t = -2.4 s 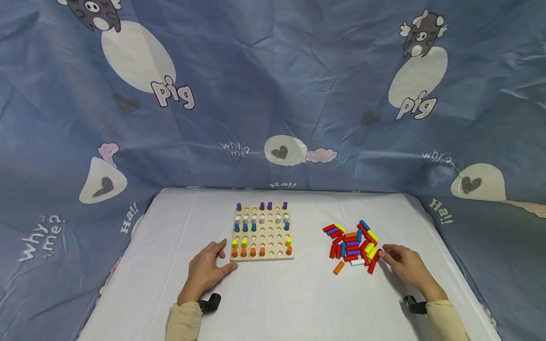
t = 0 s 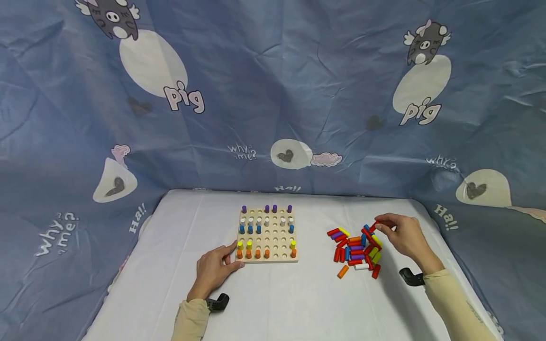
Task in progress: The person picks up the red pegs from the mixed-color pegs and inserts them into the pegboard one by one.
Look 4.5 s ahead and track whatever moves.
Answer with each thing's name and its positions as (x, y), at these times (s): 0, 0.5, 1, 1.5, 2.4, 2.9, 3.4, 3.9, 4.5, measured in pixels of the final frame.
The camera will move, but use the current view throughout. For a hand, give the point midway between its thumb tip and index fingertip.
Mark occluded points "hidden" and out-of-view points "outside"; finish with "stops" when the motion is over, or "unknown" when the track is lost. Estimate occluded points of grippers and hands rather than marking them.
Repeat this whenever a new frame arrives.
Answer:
red wooden peg: (374, 227) (333, 211) (308, 207) (285, 210) (250, 229) (245, 233) (244, 234) stops
right hand: (369, 223) (329, 209) (304, 207) (279, 210) (243, 228) (237, 231) (235, 232) stops

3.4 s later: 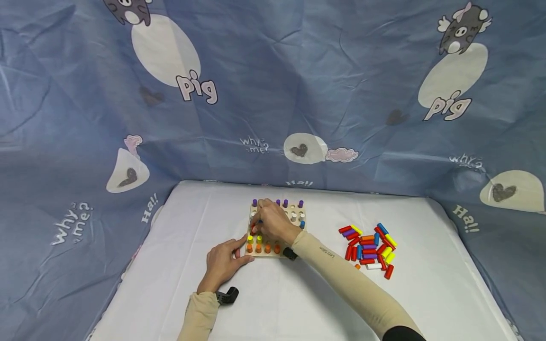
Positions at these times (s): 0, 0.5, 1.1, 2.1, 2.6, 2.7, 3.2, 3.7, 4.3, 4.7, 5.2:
right hand: (245, 227) (245, 227) (243, 229) (244, 231) (244, 232) (245, 232) (248, 230) (285, 223) (323, 228) (365, 241) (394, 264)

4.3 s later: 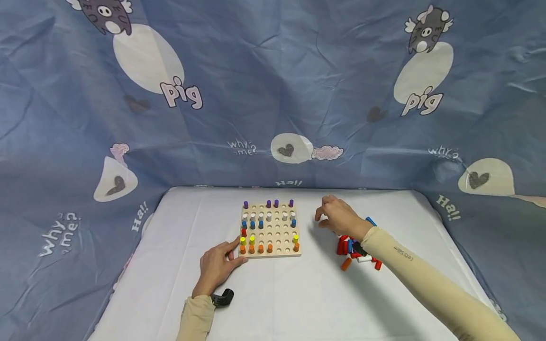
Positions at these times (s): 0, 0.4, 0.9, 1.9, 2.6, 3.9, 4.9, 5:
red wooden peg: (378, 265) (378, 265) (378, 265) (378, 264) (383, 269) (362, 256) (292, 229) (287, 228)
right hand: (312, 225) (354, 235) (382, 255) (375, 261) (377, 264) (358, 252) (286, 228) (282, 227)

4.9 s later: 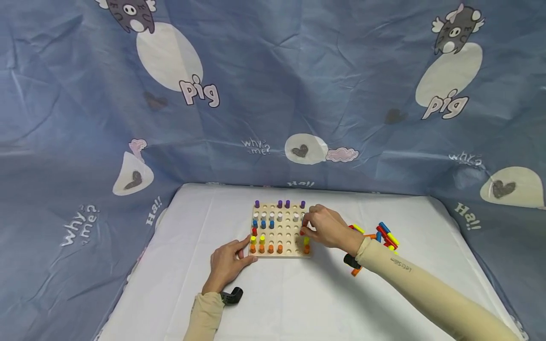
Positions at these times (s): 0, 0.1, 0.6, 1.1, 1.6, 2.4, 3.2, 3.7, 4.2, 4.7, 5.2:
red wooden peg: (303, 231) (298, 230) (286, 226) (274, 223) (267, 226) (264, 230) stops
right hand: (297, 229) (293, 228) (280, 222) (269, 220) (262, 222) (260, 227) (257, 229) (257, 231) (259, 233) (268, 230) (319, 219)

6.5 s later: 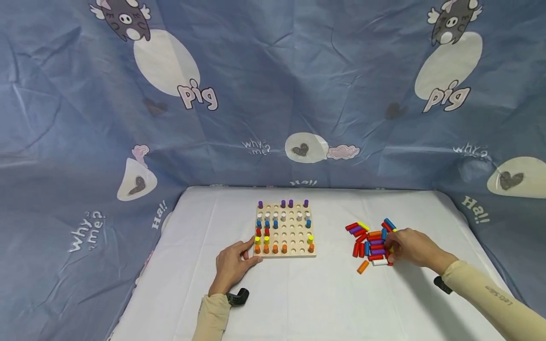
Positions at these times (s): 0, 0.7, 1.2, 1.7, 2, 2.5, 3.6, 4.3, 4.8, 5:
red wooden peg: (391, 259) (390, 262) (390, 265) (390, 267) (390, 267) (393, 267) (336, 222) (297, 220) (282, 225) (280, 229)
right hand: (381, 255) (381, 259) (381, 264) (381, 266) (382, 266) (382, 261) (330, 221) (292, 219) (277, 226) (274, 229)

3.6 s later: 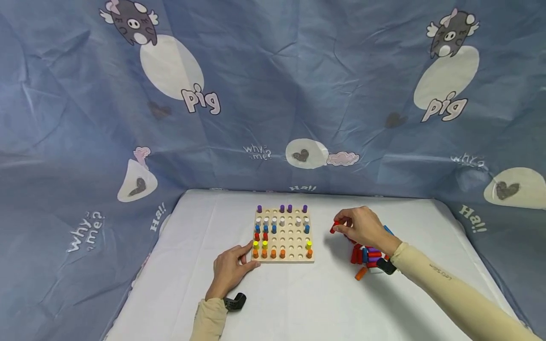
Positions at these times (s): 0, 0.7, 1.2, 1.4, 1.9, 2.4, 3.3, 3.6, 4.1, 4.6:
red wooden peg: (335, 227) (296, 225) (281, 230) (279, 233) (276, 235) stops
right hand: (329, 226) (291, 224) (276, 230) (274, 233) (271, 235) (269, 234) (267, 237) (267, 237) (266, 237) (289, 226)

